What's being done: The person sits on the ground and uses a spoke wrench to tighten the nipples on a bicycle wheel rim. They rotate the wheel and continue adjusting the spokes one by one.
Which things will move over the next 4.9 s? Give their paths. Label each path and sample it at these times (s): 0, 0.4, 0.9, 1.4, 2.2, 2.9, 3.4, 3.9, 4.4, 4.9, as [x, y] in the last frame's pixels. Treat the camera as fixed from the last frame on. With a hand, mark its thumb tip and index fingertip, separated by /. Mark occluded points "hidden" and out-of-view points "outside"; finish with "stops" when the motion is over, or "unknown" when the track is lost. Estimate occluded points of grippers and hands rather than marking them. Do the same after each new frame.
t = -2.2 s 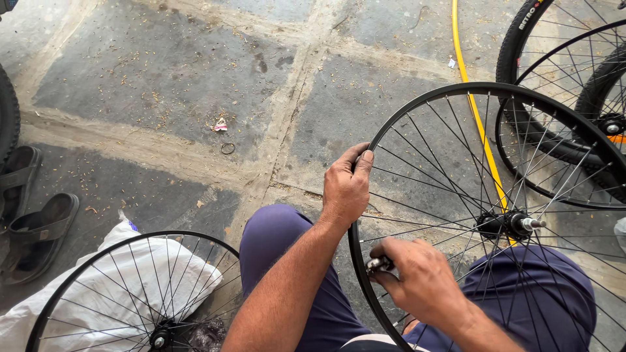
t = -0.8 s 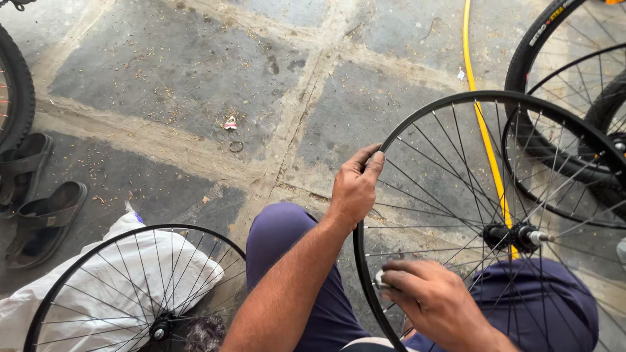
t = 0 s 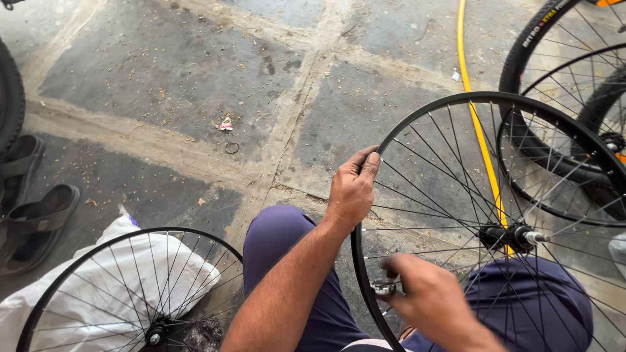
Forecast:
round silver spoke wrench: [383, 287] [382, 285] [382, 282] [382, 283] [380, 281] [385, 281] [382, 278] [389, 224] [373, 228] [369, 223]
right hand: [387, 298]/[393, 271] [393, 294]/[391, 267] [387, 303]/[381, 271] [380, 301]/[386, 270] [385, 293]/[389, 280] [381, 299]/[375, 271] [384, 282]/[384, 270] [393, 236]/[395, 221] [372, 241]/[375, 231] [376, 226]/[383, 219]

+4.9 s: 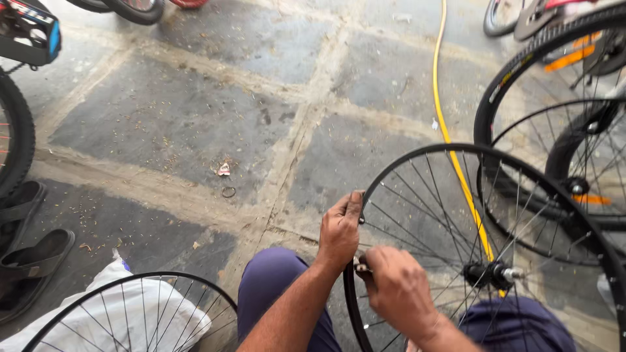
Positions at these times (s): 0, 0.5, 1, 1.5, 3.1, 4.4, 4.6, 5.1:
black spoked bicycle wheel without tire: [488, 275] [472, 204] [523, 170] [474, 216] [536, 185] [496, 269] [501, 270] [504, 268]
round silver spoke wrench: [360, 265] hidden hidden hidden hidden [549, 245] [462, 303] [388, 321]
left hand: [357, 192]/[367, 198] [363, 192]/[356, 167] [445, 196]/[468, 180] [430, 207]/[441, 190] [407, 196]/[411, 196] [382, 189]/[374, 185] [389, 190]/[381, 181] [393, 189]/[384, 180]
right hand: [367, 268]/[374, 260] [386, 205]/[397, 207] [512, 175]/[513, 185] [538, 153]/[537, 163] [586, 199]/[582, 205] [543, 263]/[544, 262] [473, 321]/[479, 306] [396, 329]/[389, 313]

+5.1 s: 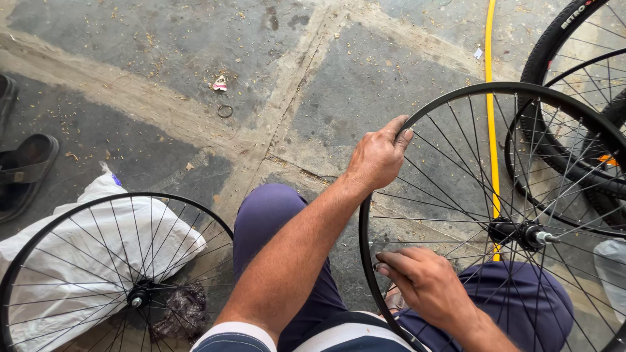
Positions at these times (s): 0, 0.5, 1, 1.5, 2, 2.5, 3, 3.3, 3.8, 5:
round silver spoke wrench: [379, 266] [388, 270] [392, 275] [392, 280] [389, 279] [387, 279] [384, 274] [389, 297] [408, 261] [380, 267]
right hand: [387, 274]/[383, 258] [393, 283]/[396, 268] [395, 287]/[391, 260] [390, 288]/[394, 266] [390, 283]/[389, 268] [387, 291]/[386, 266] [394, 282]/[392, 272] [397, 317]/[402, 303] [410, 285]/[410, 267] [391, 286]/[396, 266]

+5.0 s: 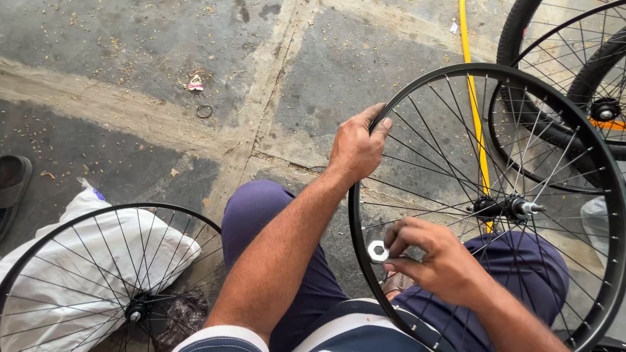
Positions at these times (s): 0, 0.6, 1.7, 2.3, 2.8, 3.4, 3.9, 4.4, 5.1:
round silver spoke wrench: [379, 251] [377, 251] [381, 252] [380, 253] [377, 256] [379, 253] [392, 287] [385, 243] [386, 249]
right hand: [391, 269]/[394, 249] [382, 263]/[379, 241] [384, 273]/[383, 253] [383, 261]/[379, 242] [383, 270]/[386, 257] [383, 256]/[376, 237] [398, 295]/[394, 282] [394, 257]/[392, 242] [391, 261]/[390, 243]

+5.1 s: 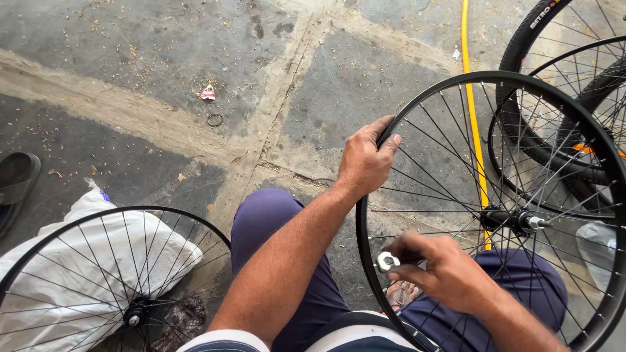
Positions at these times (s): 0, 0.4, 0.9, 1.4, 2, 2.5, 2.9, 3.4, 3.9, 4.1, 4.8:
right hand: [393, 275]/[392, 257] [387, 280]/[379, 251] [392, 277]/[390, 253] [392, 267]/[391, 252] [391, 279]/[380, 249] [391, 276]/[391, 252] [392, 277]/[386, 249] [393, 281]/[387, 254] [388, 275]/[386, 254] [388, 278]/[376, 248] [388, 261]/[380, 248]

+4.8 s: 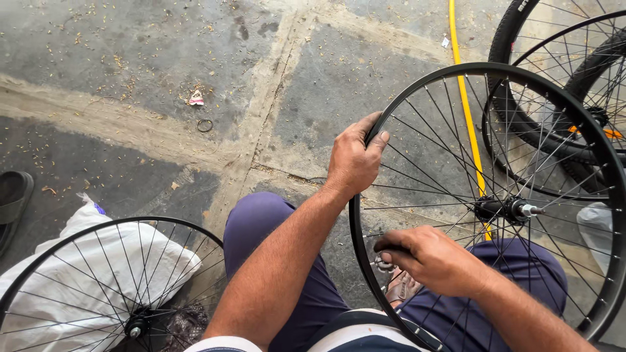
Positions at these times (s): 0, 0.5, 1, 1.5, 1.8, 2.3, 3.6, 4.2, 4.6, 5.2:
black spoked bicycle wheel without tire: [499, 210] [489, 214] [486, 212] [490, 211] [486, 212] [487, 208] [489, 210] stops
round silver spoke wrench: [383, 262] [384, 280] [385, 287] [390, 293] [388, 291] [384, 296] [373, 249] [371, 245] [373, 247] [374, 250]
right hand: [385, 257]/[377, 244] [386, 286]/[382, 271] [387, 299]/[375, 275] [400, 309]/[394, 290] [389, 309]/[379, 285] [395, 302]/[382, 274] [381, 261]/[379, 247] [379, 266]/[374, 244] [371, 267]/[369, 244] [381, 259]/[374, 232]

